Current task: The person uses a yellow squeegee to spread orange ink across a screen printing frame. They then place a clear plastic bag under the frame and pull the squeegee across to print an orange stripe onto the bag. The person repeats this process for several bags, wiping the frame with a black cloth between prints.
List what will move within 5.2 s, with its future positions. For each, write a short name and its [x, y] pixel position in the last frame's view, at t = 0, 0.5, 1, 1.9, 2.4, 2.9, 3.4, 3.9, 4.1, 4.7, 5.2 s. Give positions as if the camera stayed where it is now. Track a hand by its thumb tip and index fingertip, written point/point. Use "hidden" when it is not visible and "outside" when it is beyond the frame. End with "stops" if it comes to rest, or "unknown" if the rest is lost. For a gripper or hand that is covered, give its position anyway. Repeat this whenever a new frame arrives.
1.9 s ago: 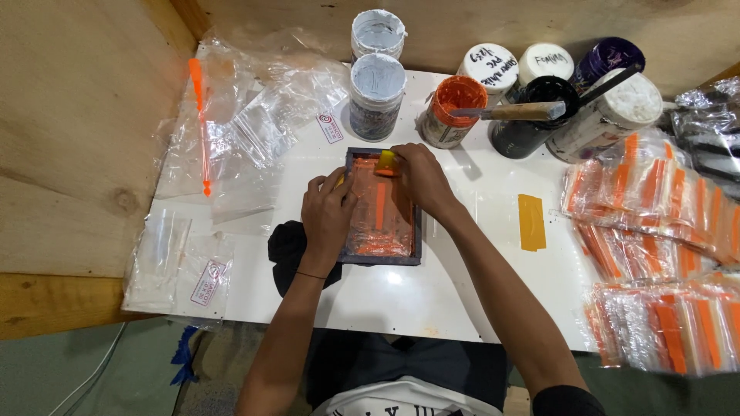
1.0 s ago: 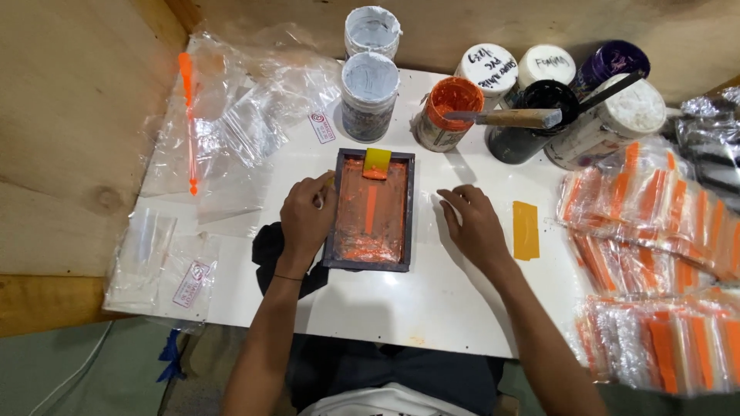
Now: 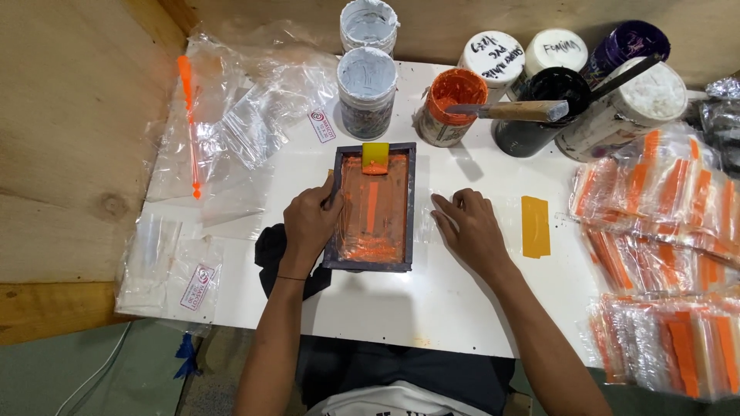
dark screen printing frame with orange ink: [371, 207] [371, 207] [371, 207] [371, 206] [370, 205] [370, 206] [390, 210] [426, 212] [433, 207] [417, 212] [415, 214]
yellow squeegee: [375, 158] [375, 158] [375, 158] [375, 158] [375, 158] [375, 158] [391, 157] [426, 159] [437, 158] [420, 164] [418, 166]
left hand: [339, 193]/[331, 179] [338, 191]/[331, 179] [339, 191]/[330, 179] [338, 192]/[330, 179] [338, 191]/[330, 179] [337, 192]/[329, 178] [353, 197]/[344, 179] [345, 189]/[342, 179] [350, 196]/[348, 187] [356, 206]/[357, 197] [357, 206]/[358, 198]
right hand: [436, 212]/[433, 198] [436, 214]/[433, 199] [435, 213]/[433, 199] [437, 213]/[433, 199] [436, 213]/[433, 199] [436, 214]/[434, 200] [446, 205]/[451, 179] [463, 205]/[472, 179] [472, 203]/[479, 176] [453, 206]/[461, 185] [451, 206]/[459, 186]

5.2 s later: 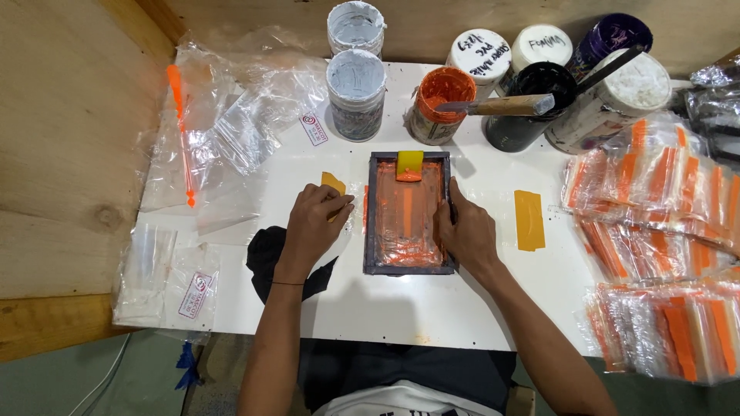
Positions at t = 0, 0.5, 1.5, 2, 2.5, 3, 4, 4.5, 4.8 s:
yellow squeegee: [409, 165] [409, 165] [409, 165] [407, 166] [408, 180] [410, 227] [409, 209] [408, 240] [408, 178]
left hand: [351, 207]/[352, 200] [351, 208]/[352, 199] [419, 290]/[424, 278] [429, 305]/[428, 281] [426, 303]/[424, 281] [428, 303]/[424, 282] stops
right hand: [444, 204]/[451, 183] [444, 202]/[451, 182] [433, 180]/[433, 160] [416, 163]/[413, 149] [426, 183]/[415, 175] [424, 248]/[416, 229] [417, 224]/[413, 213] [421, 247]/[416, 239] [418, 188]/[416, 176]

